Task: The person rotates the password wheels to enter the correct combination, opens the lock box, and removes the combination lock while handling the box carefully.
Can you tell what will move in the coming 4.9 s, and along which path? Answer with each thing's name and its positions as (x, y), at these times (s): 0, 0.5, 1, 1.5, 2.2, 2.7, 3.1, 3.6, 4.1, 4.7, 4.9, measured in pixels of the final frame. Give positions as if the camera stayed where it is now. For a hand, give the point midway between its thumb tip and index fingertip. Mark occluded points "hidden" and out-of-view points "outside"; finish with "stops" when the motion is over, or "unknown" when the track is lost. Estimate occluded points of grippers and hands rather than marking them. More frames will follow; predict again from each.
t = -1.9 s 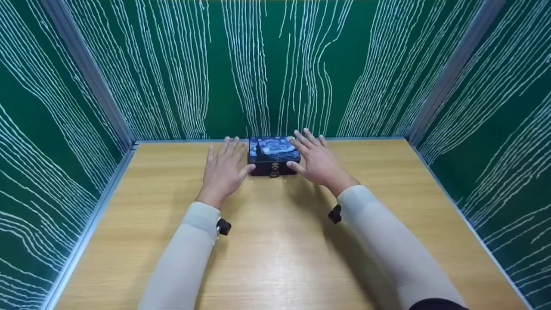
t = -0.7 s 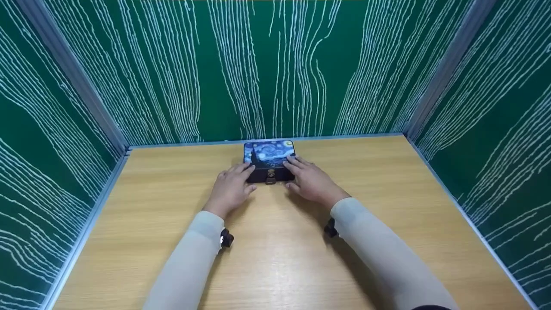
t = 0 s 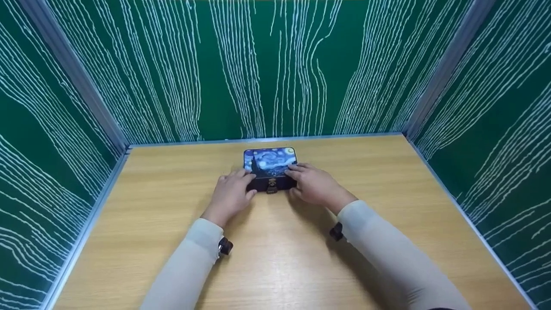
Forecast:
left hand: (267, 181) (274, 186) (279, 192) (279, 191) (279, 188) (280, 185) stops
right hand: (299, 179) (296, 187) (288, 196) (287, 195) (289, 194) (286, 190) (286, 185) (285, 184) stops

